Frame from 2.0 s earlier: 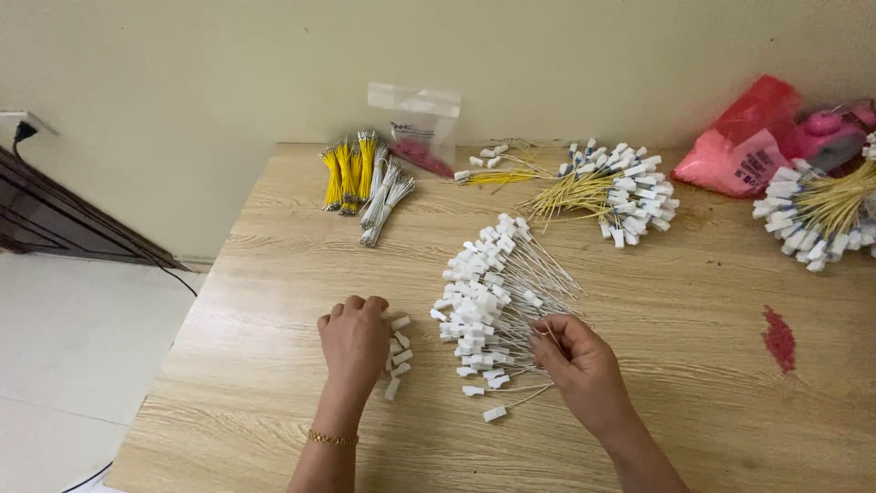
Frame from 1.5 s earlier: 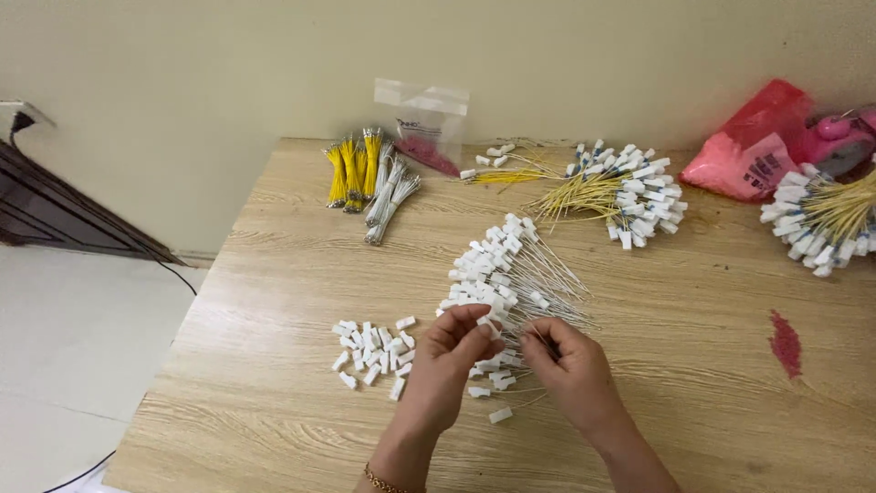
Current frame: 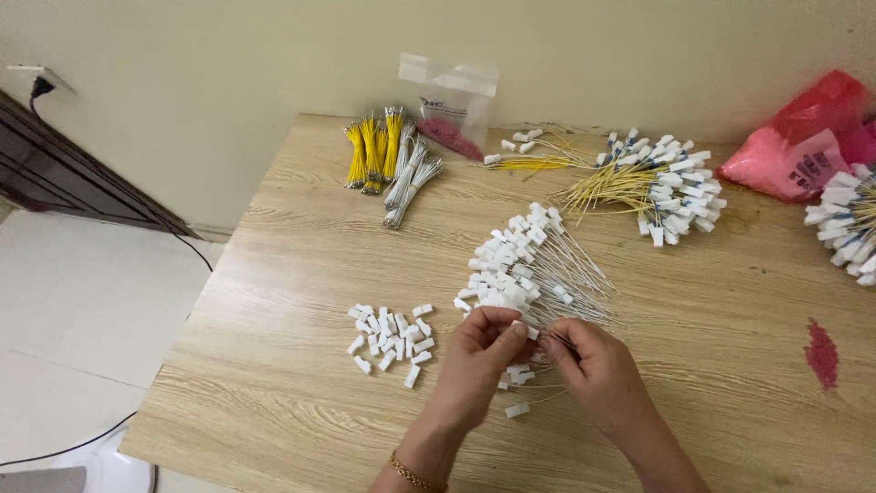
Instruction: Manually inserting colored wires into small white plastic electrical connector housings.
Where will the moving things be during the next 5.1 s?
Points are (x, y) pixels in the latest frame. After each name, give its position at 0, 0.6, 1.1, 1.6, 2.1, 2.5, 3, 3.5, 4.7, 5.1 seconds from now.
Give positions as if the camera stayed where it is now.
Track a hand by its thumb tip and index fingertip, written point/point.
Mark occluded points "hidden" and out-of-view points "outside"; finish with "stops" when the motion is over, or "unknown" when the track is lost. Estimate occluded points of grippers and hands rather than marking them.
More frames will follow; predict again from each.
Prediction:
left hand: (520, 329)/(518, 319) (422, 311)/(415, 313) (507, 324)/(515, 314) (505, 323)/(515, 316) (507, 324)/(518, 321) (506, 325)/(518, 324) (514, 328)/(522, 326) (427, 327)/(417, 321) (502, 334)/(511, 316) (501, 331)/(510, 315)
right hand: (546, 340)/(550, 333) (556, 331)/(552, 315) (550, 336)/(543, 323) (551, 341)/(547, 327) (550, 344)/(549, 330) (552, 342)/(550, 333) (542, 344)/(542, 335) (548, 332)/(549, 305) (548, 349)/(552, 341) (548, 351)/(554, 341)

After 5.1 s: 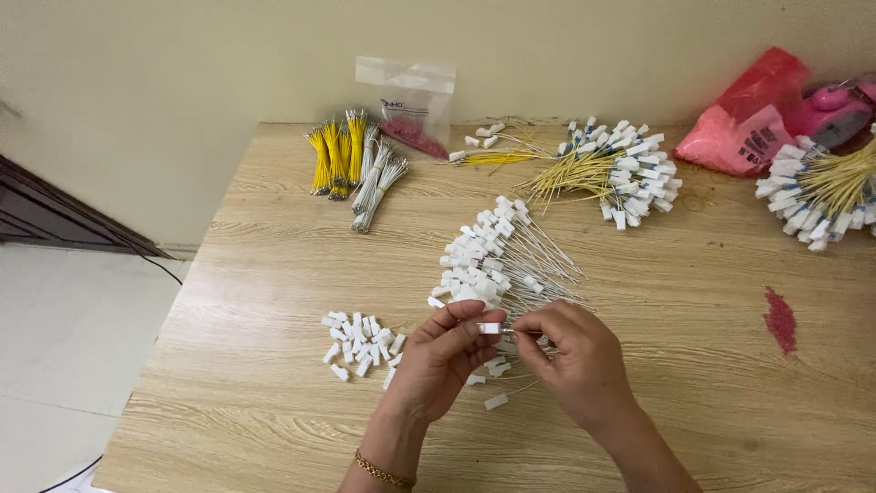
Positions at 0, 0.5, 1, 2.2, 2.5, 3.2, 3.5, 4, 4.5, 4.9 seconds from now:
thick bundle of yellow wires: (335, 157) (335, 157) (335, 157) (335, 157) (335, 157) (315, 154) (337, 156) (502, 307) (491, 343) (494, 337)
left hand: (471, 324)/(479, 308) (475, 322)/(482, 305) (481, 321)/(488, 304) (359, 320)/(356, 298) (350, 224)/(348, 220) (328, 149)/(325, 168) (350, 176)/(360, 183) (500, 357)/(496, 324) (503, 356)/(502, 337) (506, 350)/(509, 328)
right hand: (517, 339)/(522, 330) (513, 339)/(516, 331) (508, 334)/(514, 330) (502, 339)/(515, 286) (517, 294)/(523, 258) (590, 318)/(595, 297) (571, 288)/(575, 264) (514, 324)/(511, 296) (533, 339)/(544, 302) (516, 346)/(524, 332)

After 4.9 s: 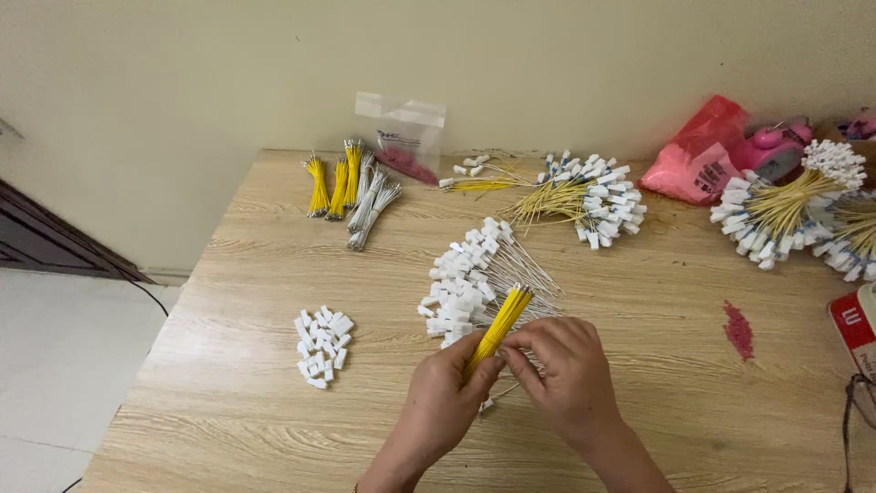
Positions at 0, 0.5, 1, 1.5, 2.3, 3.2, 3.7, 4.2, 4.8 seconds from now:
thick bundle of yellow wires: (486, 345) (489, 344) (491, 346) (481, 338) (472, 358) (466, 332) (487, 364) (472, 340) (493, 362)
left hand: (496, 360)/(499, 341) (497, 361)/(485, 326) (499, 365)/(496, 333) (488, 356)/(481, 333) (474, 375)/(480, 348) (468, 338)/(471, 311) (473, 377)/(484, 345) (472, 351)/(477, 318) (482, 374)/(490, 346)
right hand: (506, 356)/(513, 342) (502, 356)/(510, 345) (503, 354)/(513, 345) (514, 354)/(519, 358) (544, 302)/(524, 310) (479, 361)/(479, 353) (540, 308)/(532, 302) (495, 348)/(494, 331) (544, 306)/(537, 301)

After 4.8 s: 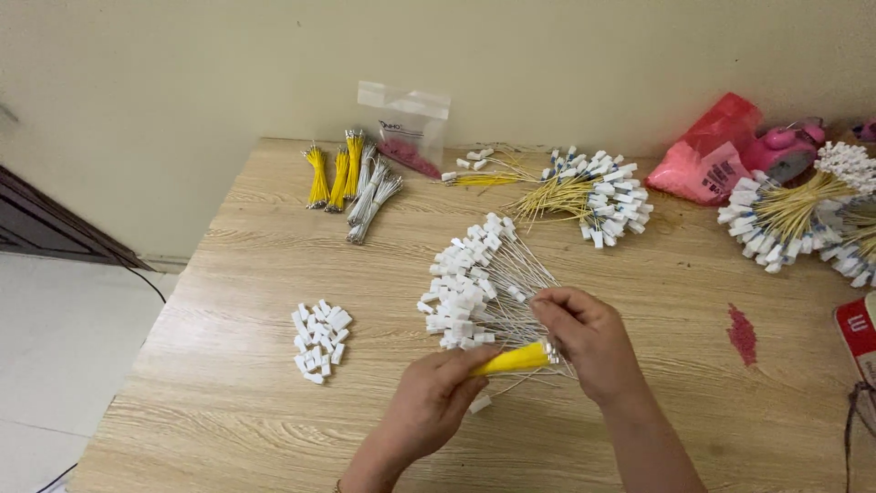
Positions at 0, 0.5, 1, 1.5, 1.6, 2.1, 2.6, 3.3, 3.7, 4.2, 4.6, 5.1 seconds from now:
thick bundle of yellow wires: (493, 363) (466, 340) (509, 361) (531, 411) (536, 412) (569, 415) (575, 432) (688, 326) (688, 323) (691, 335) stops
few yellow wires: hidden hidden hidden hidden hidden hidden hidden hidden hidden (699, 300) (717, 298) (550, 364)
white connector with wire: (480, 403) (480, 403) (480, 403) (480, 403) (480, 403) (480, 403) (480, 403) (480, 403) (486, 395) (477, 385) (484, 374) (499, 356)
left hand: (482, 374)/(490, 346) (470, 348)/(473, 319) (485, 390)/(489, 353) (487, 429)/(498, 396) unknown
right hand: (546, 306)/(539, 301) (496, 352)/(494, 338) (539, 314)/(530, 310) (647, 241)/(646, 242) (671, 220)/(672, 218) (686, 245)/(683, 229) (562, 463)/(565, 374) (670, 338)/(684, 313) (656, 316)/(673, 307) (693, 304)/(703, 302) (696, 300)/(695, 302) (536, 375)/(533, 362)

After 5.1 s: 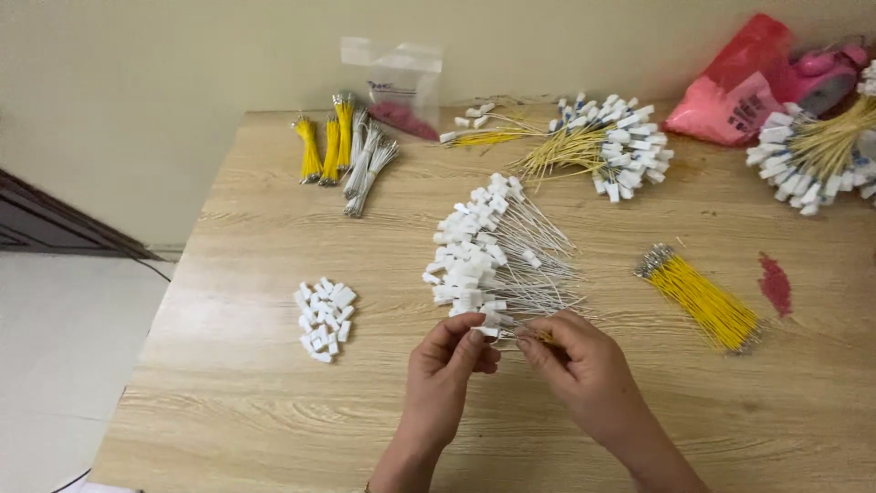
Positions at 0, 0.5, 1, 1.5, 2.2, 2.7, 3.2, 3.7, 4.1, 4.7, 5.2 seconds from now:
few yellow wires: (542, 336) (529, 347) (524, 358) (561, 269) (533, 320) (525, 326) (529, 326) (524, 319) (524, 323) (537, 313) (530, 329)
white connector with wire: (489, 330) (498, 351) (494, 361) (485, 379) (478, 387) stops
white connector with wire: hidden hidden hidden hidden (487, 315) (497, 332) (499, 333) (499, 331) (498, 332) (495, 336) (489, 333)
left hand: (476, 335)/(483, 321) (477, 342)/(489, 343) (478, 354)/(486, 357) (480, 378)/(476, 375) (488, 321)/(487, 297) (496, 330)/(501, 328) (491, 329)/(498, 334) (493, 329)/(497, 334) (491, 329)/(498, 331) (487, 325)/(496, 336) (474, 326)/(494, 319)
right hand: (527, 347)/(524, 334) (518, 355)/(516, 336) (514, 370)/(511, 356) (549, 277)/(556, 293) (524, 334)/(529, 326) (519, 337)/(516, 336) (515, 336)/(508, 335) (516, 326)/(511, 337) (515, 333)/(509, 338) (522, 322)/(517, 319) (517, 340)/(515, 334)

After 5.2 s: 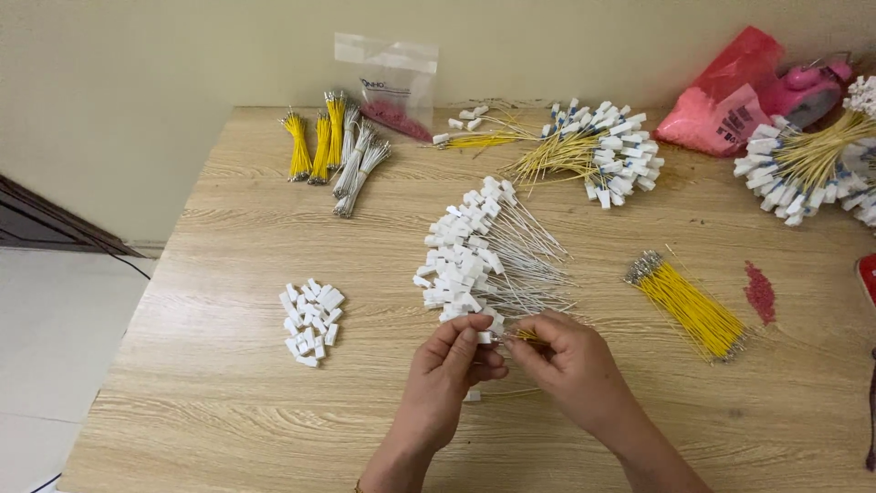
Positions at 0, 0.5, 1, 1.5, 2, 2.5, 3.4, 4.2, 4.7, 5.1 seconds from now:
few yellow wires: (527, 334) (531, 336) (527, 340) (523, 340) (555, 325) (502, 341) (497, 374) (553, 327) (536, 339) (538, 334)
white connector with wire: (472, 394) (472, 394) (472, 394) (472, 394) (475, 395) (477, 395) (476, 417) stops
white connector with wire: (485, 337) (487, 337) (489, 344) (492, 349) (474, 386) (475, 389) (477, 405) stops
white connector with wire: hidden hidden hidden hidden hidden hidden hidden (484, 303) (490, 336) (489, 337)
left hand: (470, 330)/(490, 324) (470, 333)/(487, 328) (473, 337)/(491, 334) (479, 346)/(493, 341) (477, 383)/(478, 372) (471, 382)/(468, 369) (491, 275)/(498, 255) (483, 312)/(486, 298) (481, 345)/(485, 333) (476, 341)/(483, 328)
right hand: (513, 346)/(512, 339) (515, 347)/(516, 339) (516, 350)/(517, 337) (510, 355)/(514, 349) (538, 335)/(528, 334) (500, 351)/(509, 360) (502, 384)/(501, 372) (546, 339)/(541, 330) (522, 350)/(519, 338) (525, 346)/(522, 336)

